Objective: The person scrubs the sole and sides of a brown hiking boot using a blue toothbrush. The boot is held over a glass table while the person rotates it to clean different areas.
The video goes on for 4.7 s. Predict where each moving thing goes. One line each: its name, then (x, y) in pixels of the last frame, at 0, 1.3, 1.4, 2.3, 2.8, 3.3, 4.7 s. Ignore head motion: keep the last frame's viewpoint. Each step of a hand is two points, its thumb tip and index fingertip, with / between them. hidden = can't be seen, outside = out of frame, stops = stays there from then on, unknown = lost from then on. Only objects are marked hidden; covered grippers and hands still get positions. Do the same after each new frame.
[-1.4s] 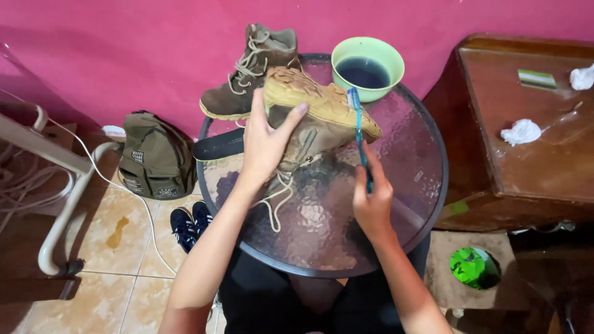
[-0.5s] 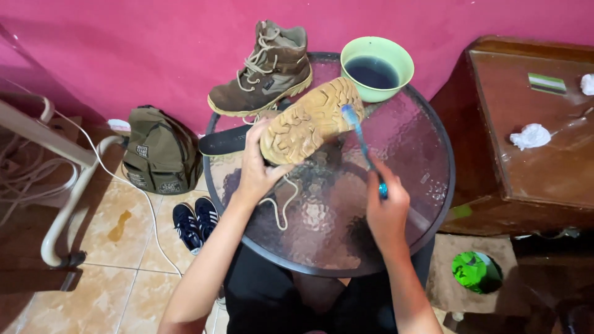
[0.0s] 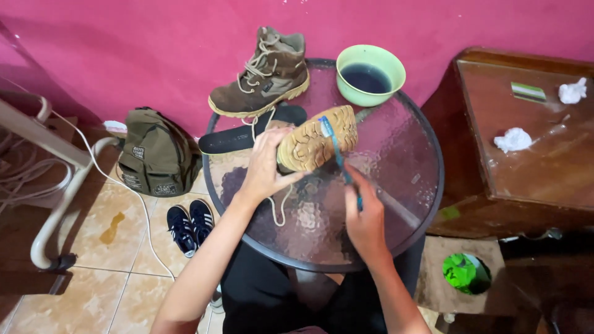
blue toothbrush: (340, 160) (313, 180) (321, 171) (307, 171) (315, 194) (316, 184) (325, 188)
right hand: (348, 187)/(347, 167) (315, 213)/(316, 188) (324, 201)/(326, 177) (317, 208)/(311, 182) (318, 229)/(319, 205) (319, 216)/(319, 193) (329, 219)/(331, 195)

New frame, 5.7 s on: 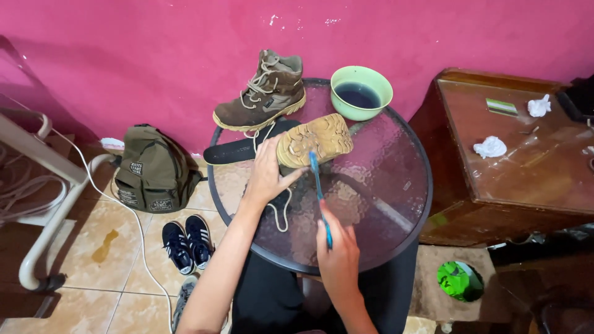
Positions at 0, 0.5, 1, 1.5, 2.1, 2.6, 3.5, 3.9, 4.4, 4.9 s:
blue toothbrush: (320, 197) (329, 191) (329, 178) (331, 193) (331, 183) (324, 166) (335, 161) (332, 164) (335, 178) (330, 182)
left hand: (307, 169)/(285, 134) (308, 172)/(287, 136) (310, 174)/(288, 138) (308, 170)/(284, 136) (312, 177)/(293, 141) (308, 172)/(287, 139) (311, 177)/(290, 142) (312, 178)/(292, 142) (311, 182)/(294, 143) (313, 182)/(296, 144)
right hand: (321, 225)/(321, 206) (331, 219)/(331, 199) (326, 202)/(328, 184) (328, 217)/(330, 199) (328, 205)/(330, 185) (324, 189)/(325, 170) (341, 179)/(337, 162) (337, 186)/(333, 168) (345, 203)/(339, 183) (340, 209)/(335, 192)

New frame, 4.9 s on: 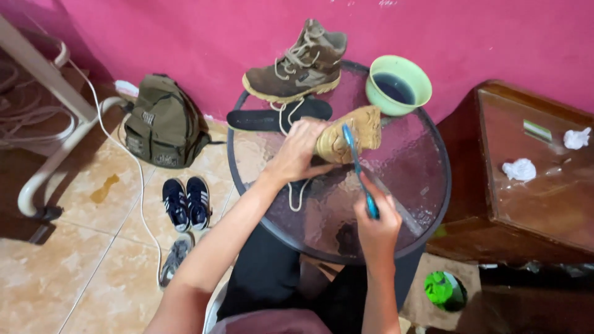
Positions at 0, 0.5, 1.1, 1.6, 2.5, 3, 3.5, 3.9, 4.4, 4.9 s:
blue toothbrush: (358, 170) (355, 164) (347, 177) (350, 193) (350, 181) (357, 192) (363, 177) (366, 173) (353, 182) (363, 162)
right hand: (363, 199)/(362, 181) (357, 189)/(358, 174) (349, 208)/(351, 184) (350, 222)/(352, 201) (350, 211)/(352, 190) (354, 221)/(358, 202) (361, 202)/(365, 186) (360, 200)/(365, 181) (352, 207)/(355, 190) (361, 184)/(363, 169)

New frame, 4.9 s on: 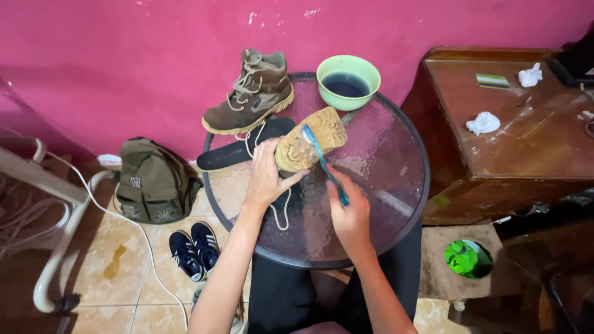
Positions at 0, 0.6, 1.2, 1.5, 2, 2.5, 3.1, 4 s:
blue toothbrush: (325, 165) (325, 180) (333, 169) (325, 156) (335, 169) (336, 153) (340, 136) (339, 145)
left hand: (308, 172)/(282, 138) (310, 179)/(295, 143) (312, 176)/(290, 140) (312, 172)/(289, 139) (313, 175)/(289, 140) (313, 177)/(291, 140) (316, 178)/(296, 143) (314, 172)/(289, 138)
right hand: (330, 186)/(327, 172) (329, 203)/(325, 182) (337, 189)/(335, 174) (329, 175)/(327, 160) (339, 189)/(338, 173) (338, 169)/(337, 155) (345, 156)/(343, 141) (348, 167)/(344, 152)

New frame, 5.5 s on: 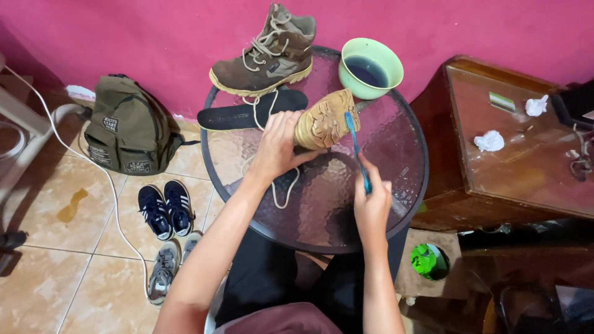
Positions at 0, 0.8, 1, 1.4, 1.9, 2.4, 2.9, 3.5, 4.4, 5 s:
brown hiking boot with tan sole: (326, 122) (333, 125) (341, 128) (332, 142) (331, 145) (325, 143) (323, 142) (318, 143) (326, 140) (323, 132)
blue toothbrush: (357, 151) (352, 160) (350, 161) (334, 157) (334, 171) (333, 169) (362, 162) (354, 148) (360, 148) (360, 147)
left hand: (323, 152)/(305, 110) (327, 157)/(320, 115) (333, 163)/(329, 120) (306, 169)/(299, 126) (313, 171)/(300, 129) (313, 172)/(291, 127) (316, 171)/(289, 126) (308, 173)/(285, 128) (311, 173)/(289, 129) (312, 169)/(293, 121)
right hand: (359, 175)/(359, 159) (350, 183)/(354, 165) (349, 185)/(354, 170) (336, 195)/(330, 182) (337, 196)/(338, 179) (334, 194)/(337, 176) (354, 184)/(361, 158) (346, 184)/(345, 160) (362, 177)/(361, 158) (360, 176)/(361, 160)

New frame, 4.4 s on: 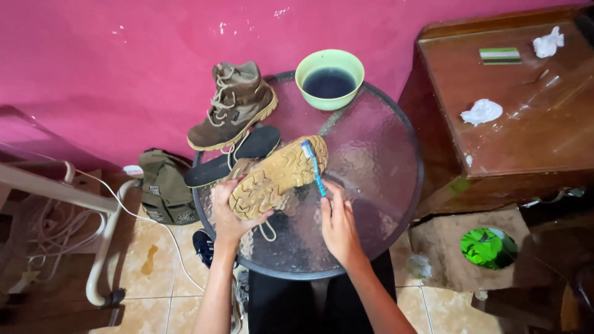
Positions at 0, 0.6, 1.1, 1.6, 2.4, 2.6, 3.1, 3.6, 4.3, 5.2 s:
brown hiking boot with tan sole: (277, 177) (264, 175) (268, 182) (267, 185) (267, 173) stops
left hand: (272, 211)/(234, 182) (268, 208)/(229, 177) (269, 212)/(233, 183) (270, 213)/(231, 184) (267, 197)/(226, 167) (269, 200)/(226, 170) (270, 201)/(228, 169) (273, 203)/(234, 170) stops
right hand: (325, 199)/(321, 181) (323, 199)/(322, 182) (319, 202)/(321, 186) (321, 203)/(322, 189) (329, 194)/(330, 179) (324, 190)/(327, 173) (325, 192)/(323, 174) (320, 197)/(316, 179) (328, 187)/(327, 171) (321, 196)/(317, 178)

